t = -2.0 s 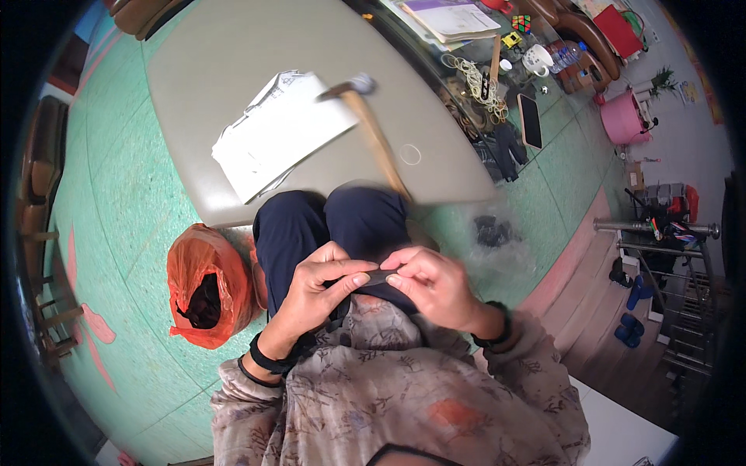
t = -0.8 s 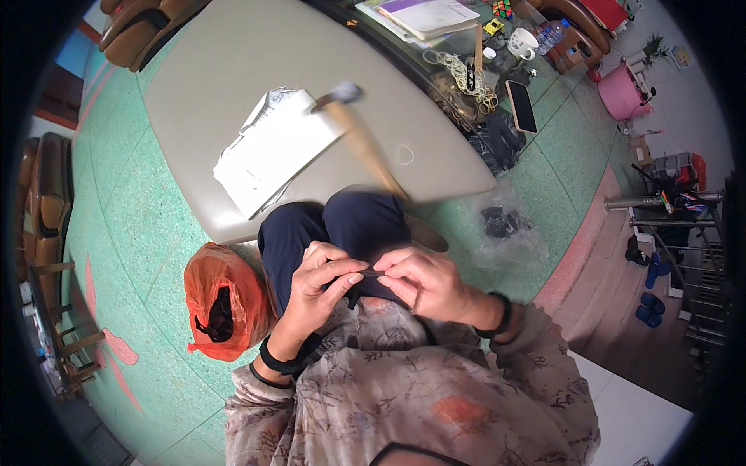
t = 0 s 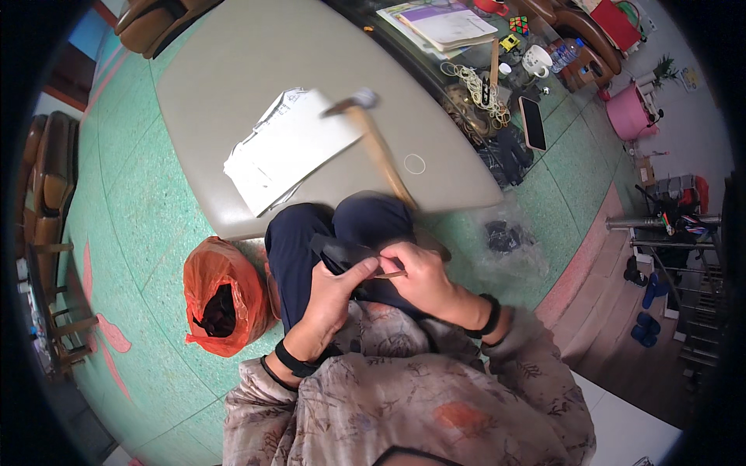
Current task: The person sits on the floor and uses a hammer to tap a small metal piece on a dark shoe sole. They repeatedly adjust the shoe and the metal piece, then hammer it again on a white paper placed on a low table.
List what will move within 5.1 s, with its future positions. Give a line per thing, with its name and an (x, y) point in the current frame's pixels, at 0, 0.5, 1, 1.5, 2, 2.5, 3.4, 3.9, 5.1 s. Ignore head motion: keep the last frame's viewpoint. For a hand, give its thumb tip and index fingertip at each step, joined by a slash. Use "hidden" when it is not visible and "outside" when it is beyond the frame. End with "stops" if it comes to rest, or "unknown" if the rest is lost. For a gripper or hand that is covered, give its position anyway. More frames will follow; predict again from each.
black V-shaped shoe piece: (344, 254) (343, 254) (339, 251) (334, 252) (331, 247) (334, 248) (330, 246) (373, 262) (377, 267)
thin wooden stick: (390, 275) (399, 259) (392, 273) (391, 275) (414, 261) (414, 261) (415, 262) (410, 291) hidden
left hand: (367, 257)/(364, 252) (371, 266)/(368, 266) (367, 263)/(361, 265) (367, 261)/(362, 262) (365, 256)/(362, 255) (365, 258)/(361, 259) (360, 254)/(349, 236) (356, 273)/(359, 257) (368, 266)/(368, 260)

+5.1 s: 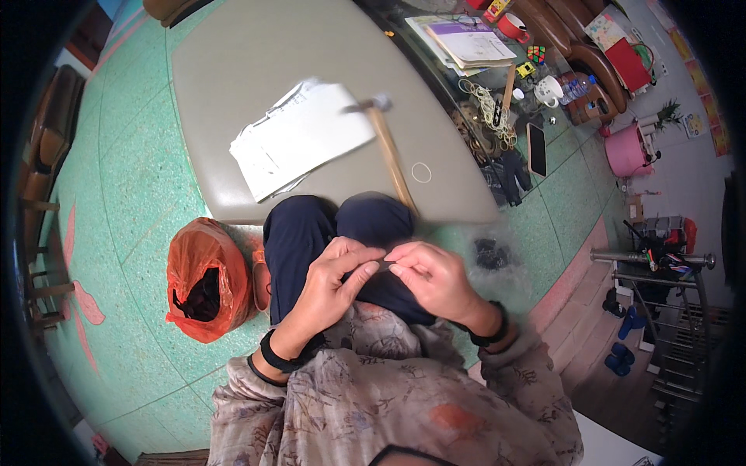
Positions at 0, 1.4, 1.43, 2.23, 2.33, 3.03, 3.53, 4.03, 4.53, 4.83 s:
black V-shaped shoe piece: (384, 267) (363, 302) (359, 302) (383, 249) (388, 246) (386, 253) (393, 256) (394, 255) (394, 256) (389, 260)
left hand: (374, 265)/(375, 259) (379, 278)/(369, 273) (375, 276)/(365, 272) (374, 243)/(377, 234) (378, 243)/(381, 232) (370, 255)/(381, 240) (385, 251)/(384, 245) (383, 257)/(382, 246) (385, 256)/(382, 247) (377, 262)/(375, 251)
right hand: (398, 269)/(405, 265) (399, 280)/(407, 280) (402, 279)/(410, 280) (396, 245)/(406, 241) (394, 236)/(399, 236) (408, 242)/(408, 237) (406, 245)/(406, 238) (409, 246)/(408, 239) (403, 249)/(405, 241) (405, 253)/(408, 245)

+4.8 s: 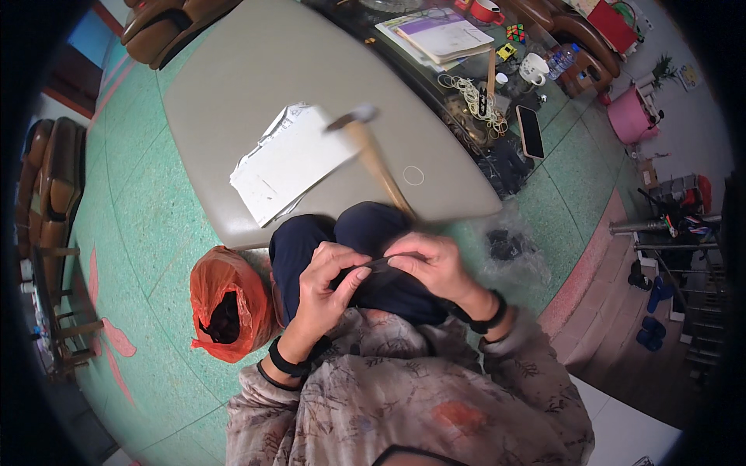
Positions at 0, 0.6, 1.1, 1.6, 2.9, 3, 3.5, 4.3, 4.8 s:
black V-shaped shoe piece: (378, 268) (375, 264) (370, 275) (375, 268) (367, 260) (364, 255) (360, 239) (367, 274) (378, 290)
thin wooden stick: hidden (404, 284) (406, 291) hidden (407, 239) (406, 233) (411, 247) (418, 268) (420, 265)
left hand: (367, 271)/(363, 261) (371, 272)/(364, 250) (363, 266)/(357, 259) (357, 271)/(360, 263) (348, 238)/(362, 258) (345, 234)/(363, 256) (349, 244)/(359, 237) (358, 268)/(358, 259) (374, 284)/(369, 277)
right hand: (392, 260)/(394, 251) (396, 270)/(396, 259) (382, 272)/(387, 265) (385, 256)/(391, 256) (379, 240)/(370, 241) (382, 247)/(368, 242) (376, 246)/(379, 239) (391, 269)/(381, 262) (385, 278)/(399, 274)

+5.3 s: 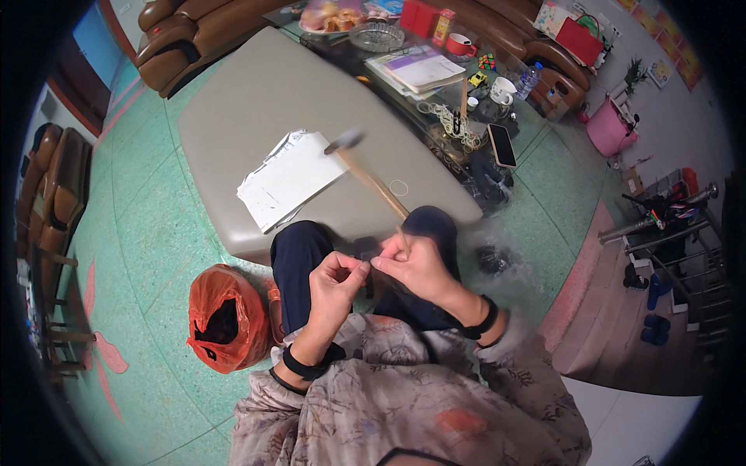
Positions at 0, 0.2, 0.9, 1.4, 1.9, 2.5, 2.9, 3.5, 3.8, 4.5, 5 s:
black V-shaped shoe piece: (367, 250) (366, 250) (362, 253) (363, 244) (364, 237) (358, 238) (361, 245) (358, 244) (355, 240) (346, 239) (343, 240)
thin wooden stick: (404, 243) (399, 243) (404, 251) (408, 256) (400, 257) (411, 254) (406, 248) (397, 237) (393, 232) (411, 251) (403, 251)
left hand: (366, 266)/(360, 269) (365, 266)/(359, 269) (371, 260)/(370, 257) (366, 248)/(372, 248) (365, 235)/(364, 238) (361, 239)/(365, 247) (360, 237)/(362, 245) (365, 242)/(367, 242) stops
right hand: (376, 260)/(386, 259) (374, 259)/(386, 259) (369, 246)/(372, 242) (380, 256)/(377, 261) (382, 245)/(378, 257) (384, 241)/(382, 250) (377, 241)/(378, 242) (376, 242)/(386, 246) (377, 246)/(386, 248) (378, 253)/(378, 248) (376, 249)/(382, 260)

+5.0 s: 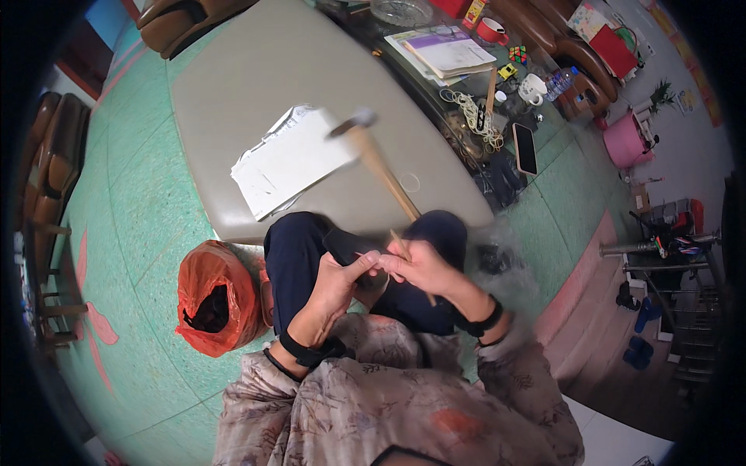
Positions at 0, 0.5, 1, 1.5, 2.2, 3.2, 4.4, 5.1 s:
black V-shaped shoe piece: (347, 246) (361, 251) (383, 271) (383, 283) (379, 296) (368, 261) (357, 241) (307, 166)
thin wooden stick: (411, 266) (411, 264) (410, 263) (412, 272) (409, 277) (399, 256) (391, 248) (428, 190)
left hand: (372, 250)/(373, 256) (354, 234)/(363, 249) (367, 273)/(378, 282) (372, 297)/(383, 280) (361, 273)/(358, 273) (351, 257)/(347, 256) (337, 245)/(328, 237) (287, 167)/(280, 167)
right hand: (382, 261)/(388, 272) (383, 272)/(401, 282) (374, 259)/(387, 261) (382, 262)/(392, 273) (373, 268)/(397, 279) (369, 242)/(374, 243) (367, 221)/(370, 228) (403, 188)/(410, 184)

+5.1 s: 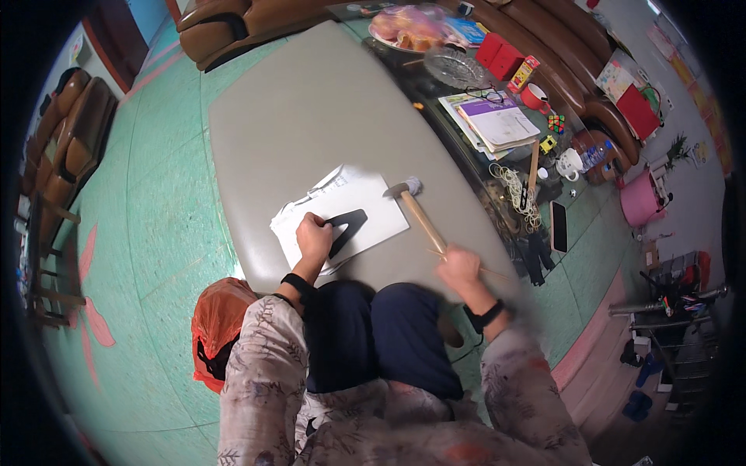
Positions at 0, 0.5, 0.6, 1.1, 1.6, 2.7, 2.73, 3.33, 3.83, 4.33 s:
black V-shaped shoe piece: (349, 226) (348, 230) (347, 232) (351, 227) (350, 218) (357, 208) (356, 207) (353, 218) stops
wooden-handled hammer: (422, 218) (390, 234) (388, 236) (382, 233) (381, 219) (388, 249) (387, 247) (381, 228) (385, 218) (397, 221)
thin wooden stick: (466, 264) (463, 274) (453, 271) (454, 269) hidden (468, 272) (468, 273) (459, 268) hidden hidden
left hand: (327, 225)/(320, 223) (332, 225)/(326, 219) (332, 225)/(327, 221) (323, 223)/(323, 220) (325, 224)/(323, 219) (337, 240)/(333, 217) (338, 240)/(333, 216) (342, 243)/(324, 208) stops
right hand: (442, 260)/(449, 256) (412, 265)/(428, 265) (409, 266)/(426, 266) (402, 264)/(417, 263) (404, 256)/(419, 259) (417, 273)/(434, 272) (417, 272)/(434, 272) (402, 255)/(416, 253) (404, 252)/(419, 255) (418, 258)/(431, 261)

